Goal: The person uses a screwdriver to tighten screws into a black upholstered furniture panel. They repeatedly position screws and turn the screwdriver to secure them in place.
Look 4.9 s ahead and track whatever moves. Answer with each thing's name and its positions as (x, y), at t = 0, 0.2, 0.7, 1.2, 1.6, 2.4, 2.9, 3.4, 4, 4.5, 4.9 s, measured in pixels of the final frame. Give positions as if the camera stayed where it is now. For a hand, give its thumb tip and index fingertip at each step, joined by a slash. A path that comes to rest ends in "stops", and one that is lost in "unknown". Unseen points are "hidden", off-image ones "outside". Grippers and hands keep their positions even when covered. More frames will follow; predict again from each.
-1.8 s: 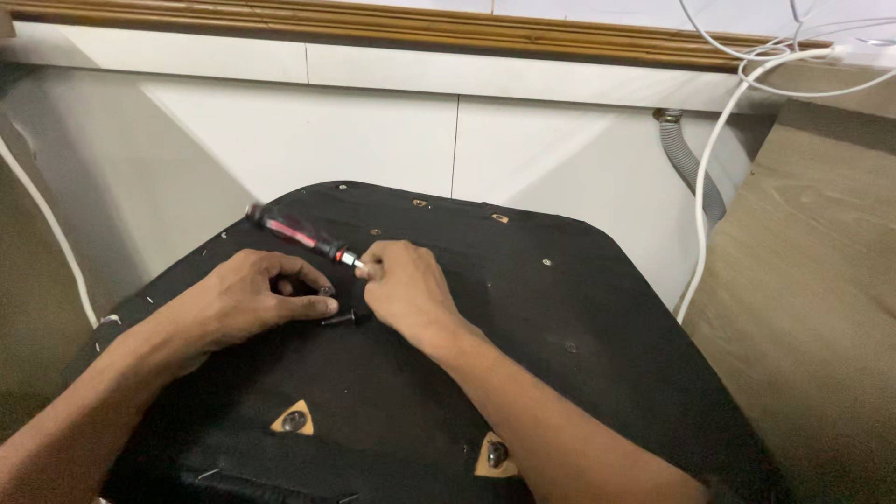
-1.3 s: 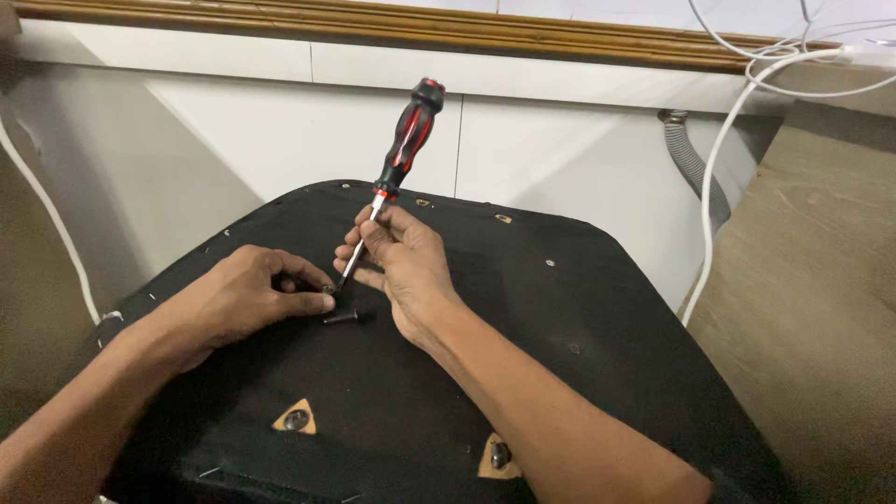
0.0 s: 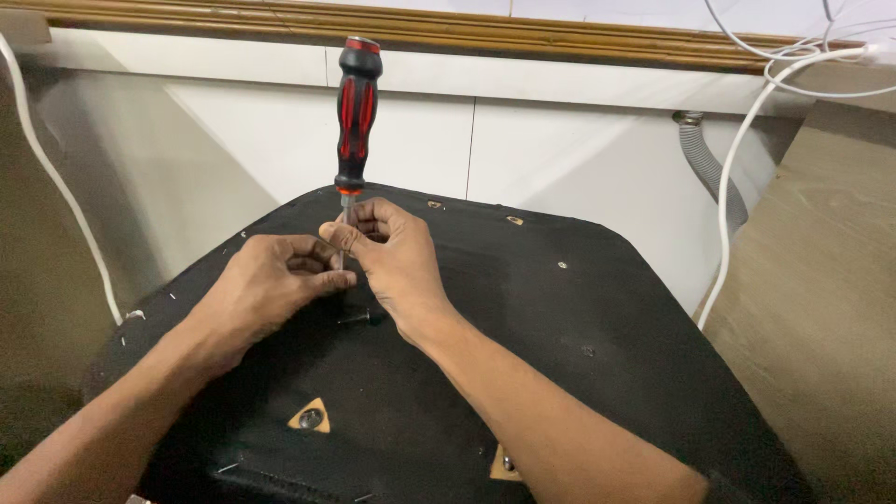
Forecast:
red and black screwdriver: (351, 168) (348, 166) (342, 167) (345, 168) (325, 167) (330, 169) (344, 175) (348, 173) (336, 174) (342, 181) (344, 180)
left hand: (349, 282)/(339, 282) (343, 278)/(339, 279) (346, 274)/(346, 279) (347, 282)/(343, 284) (340, 280)/(346, 275) (345, 273)/(355, 281) (345, 277)/(350, 275) (346, 274)/(340, 278) (343, 272)/(357, 279) (347, 280)/(348, 283) (346, 277)/(344, 280)
right hand: (322, 231)/(332, 234) (330, 220)/(313, 222) (332, 223)/(322, 228) (329, 229)/(328, 229) (322, 233)/(324, 232) (327, 228)/(318, 227) (329, 231)/(329, 232) (326, 223)/(336, 229) (331, 233)/(323, 226) (322, 237)/(329, 236) (328, 228)/(326, 229)

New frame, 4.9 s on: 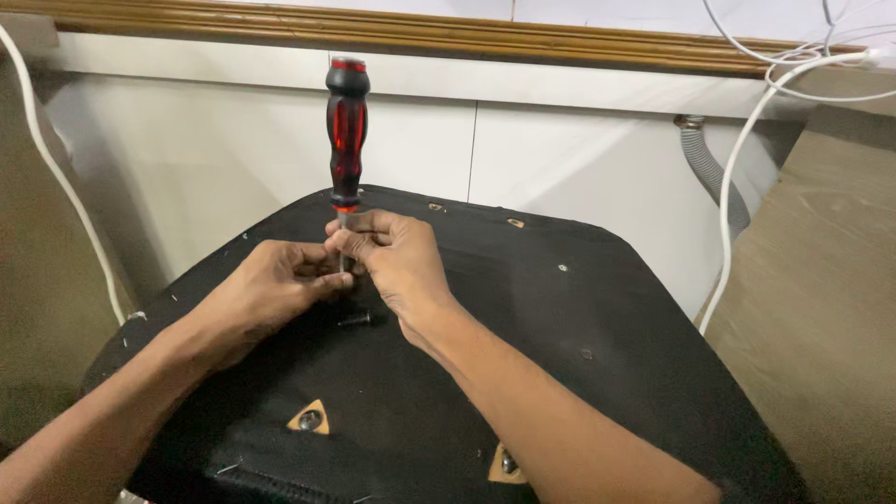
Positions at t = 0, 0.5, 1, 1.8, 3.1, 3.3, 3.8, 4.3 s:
red and black screwdriver: (346, 182) (327, 181) (333, 183) (334, 181) (338, 178) (366, 176) (421, 253) (416, 246)
dark metal screw: (356, 321) (356, 321) (356, 321) (356, 321) (356, 321) (356, 321) (376, 312) hidden
left hand: (348, 278)/(346, 281) (347, 278)/(347, 284) (347, 280)/(342, 285) (351, 279)/(354, 297) (349, 271)/(360, 286) (349, 268)/(342, 271) (377, 312)/(369, 305) (362, 245)/(360, 243)
right hand: (330, 229)/(328, 230) (326, 229)/(325, 229) (317, 233)/(331, 235) (315, 196)/(316, 198) (335, 194)/(318, 192) (358, 185)/(340, 182) (414, 233)/(411, 260) (407, 236)/(406, 259)

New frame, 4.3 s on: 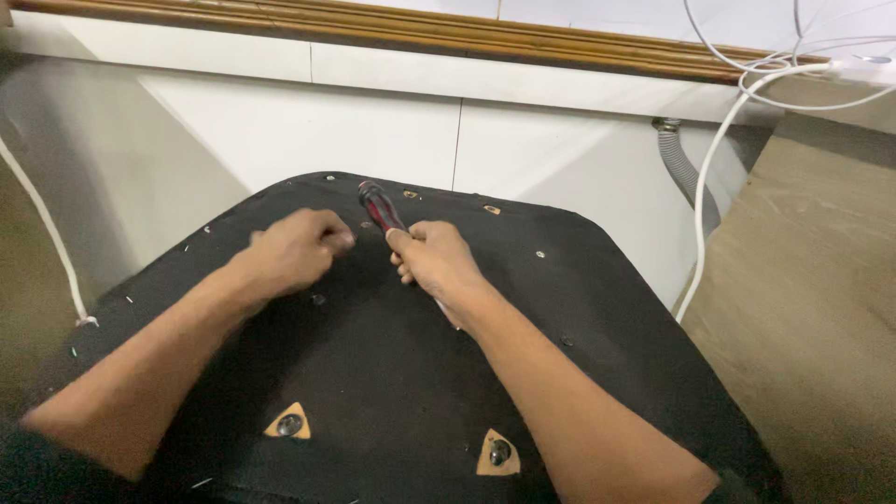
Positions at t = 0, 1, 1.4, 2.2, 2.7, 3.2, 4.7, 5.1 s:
red and black screwdriver: (400, 242) (612, 240) (517, 256) (406, 287) (480, 241) (616, 210) stops
dark metal screw: hidden hidden (491, 222) (490, 195) (489, 202) hidden hidden hidden
dark metal screw: (567, 340) (567, 340) (567, 340) (567, 340) (567, 340) (567, 340) (587, 327) (587, 326)
left hand: (345, 240)/(343, 238) (298, 220)/(295, 220) (487, 222)/(486, 233) (477, 208)/(477, 205) (485, 220)/(491, 190) (543, 262)/(545, 283) (567, 310)/(567, 307) (571, 311)/(581, 302)
right hand: (392, 232)/(390, 255) (600, 236)/(615, 251) (509, 264)/(516, 259) (460, 285)/(454, 279) (513, 256)/(503, 253) (607, 219)/(597, 209) (617, 178)/(594, 182) (646, 149)/(593, 211)

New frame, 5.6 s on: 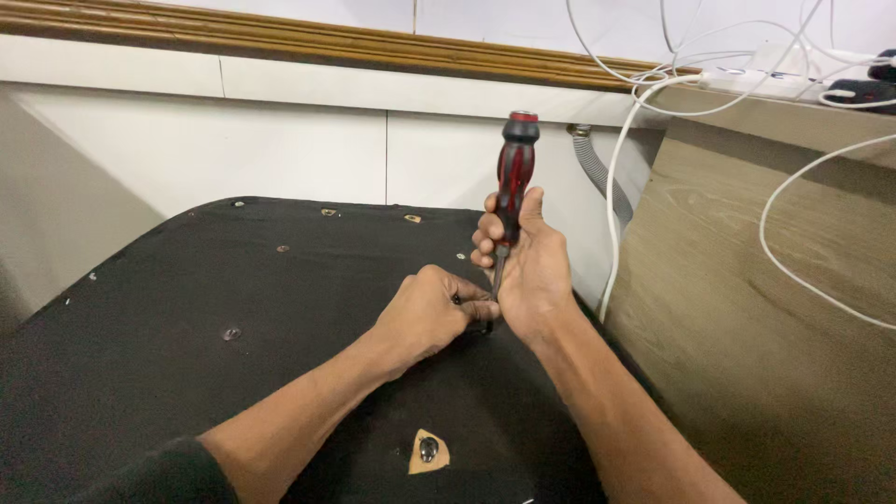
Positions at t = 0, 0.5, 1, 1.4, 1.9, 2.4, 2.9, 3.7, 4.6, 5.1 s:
left hand: (494, 308)/(489, 307) (497, 320)/(489, 322) (502, 328)/(480, 323) (500, 327)/(479, 328) (501, 334)/(476, 325) (499, 333)/(481, 329) (501, 332)/(480, 328) (498, 323)/(485, 326) (502, 329)/(480, 326) (497, 321)/(475, 323)
right hand: (540, 178)/(492, 204) (533, 187)/(494, 203) (522, 193)/(490, 202) (521, 193)/(493, 198) (524, 192)/(495, 202) (499, 200)/(491, 199) (505, 195)/(478, 200) (512, 198)/(498, 197) (500, 197)/(479, 199) (504, 203)/(493, 197)

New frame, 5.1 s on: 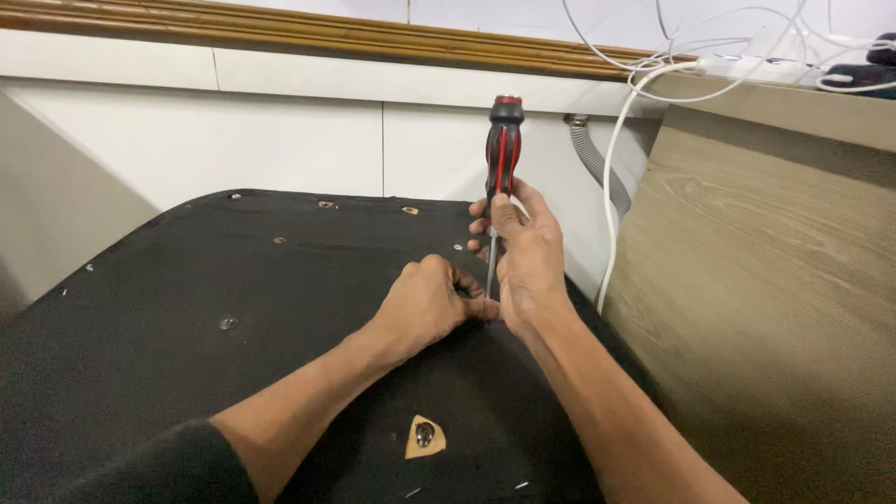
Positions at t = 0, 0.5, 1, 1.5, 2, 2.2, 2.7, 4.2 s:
red and black screwdriver: (497, 203) (490, 203) (480, 206) (472, 205) (488, 203) (490, 203) (484, 203) (495, 204)
left hand: (493, 312)/(471, 313) (494, 309)/(472, 314) (487, 311)/(469, 325) (489, 308)/(472, 313) (493, 309)/(471, 312) (493, 311)/(472, 313) (488, 298)/(480, 307) (496, 310)/(487, 303)
right hand: (499, 193)/(488, 187) (489, 201)/(477, 203) (473, 205)/(471, 201) (481, 203)/(461, 209) (484, 206)/(466, 208) (491, 199)/(475, 205) (483, 199)/(476, 205) (511, 186)/(481, 197)

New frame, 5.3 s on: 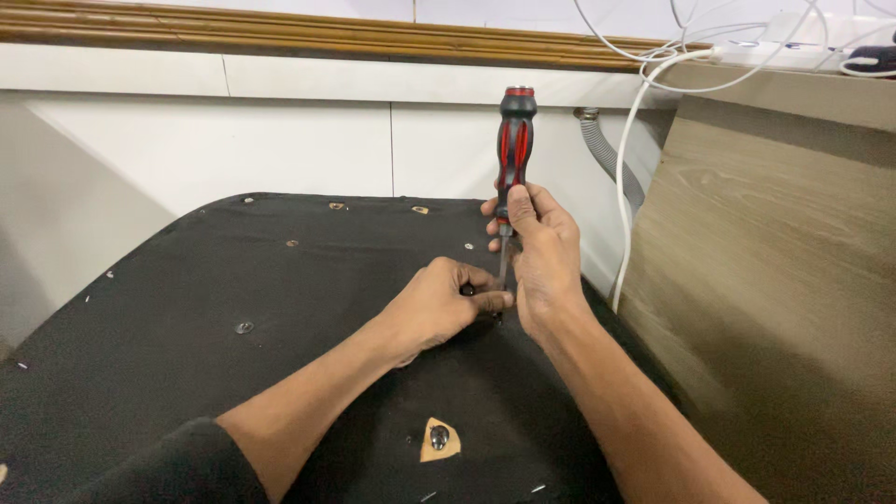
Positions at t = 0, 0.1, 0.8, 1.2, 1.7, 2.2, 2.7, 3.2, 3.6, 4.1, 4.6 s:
left hand: (509, 302)/(503, 304) (509, 299)/(505, 307) (505, 300)/(495, 300) (510, 301)/(500, 299) (506, 302)/(500, 302) (508, 305)/(500, 312) (508, 311)/(486, 320) (508, 306)/(495, 305) stops

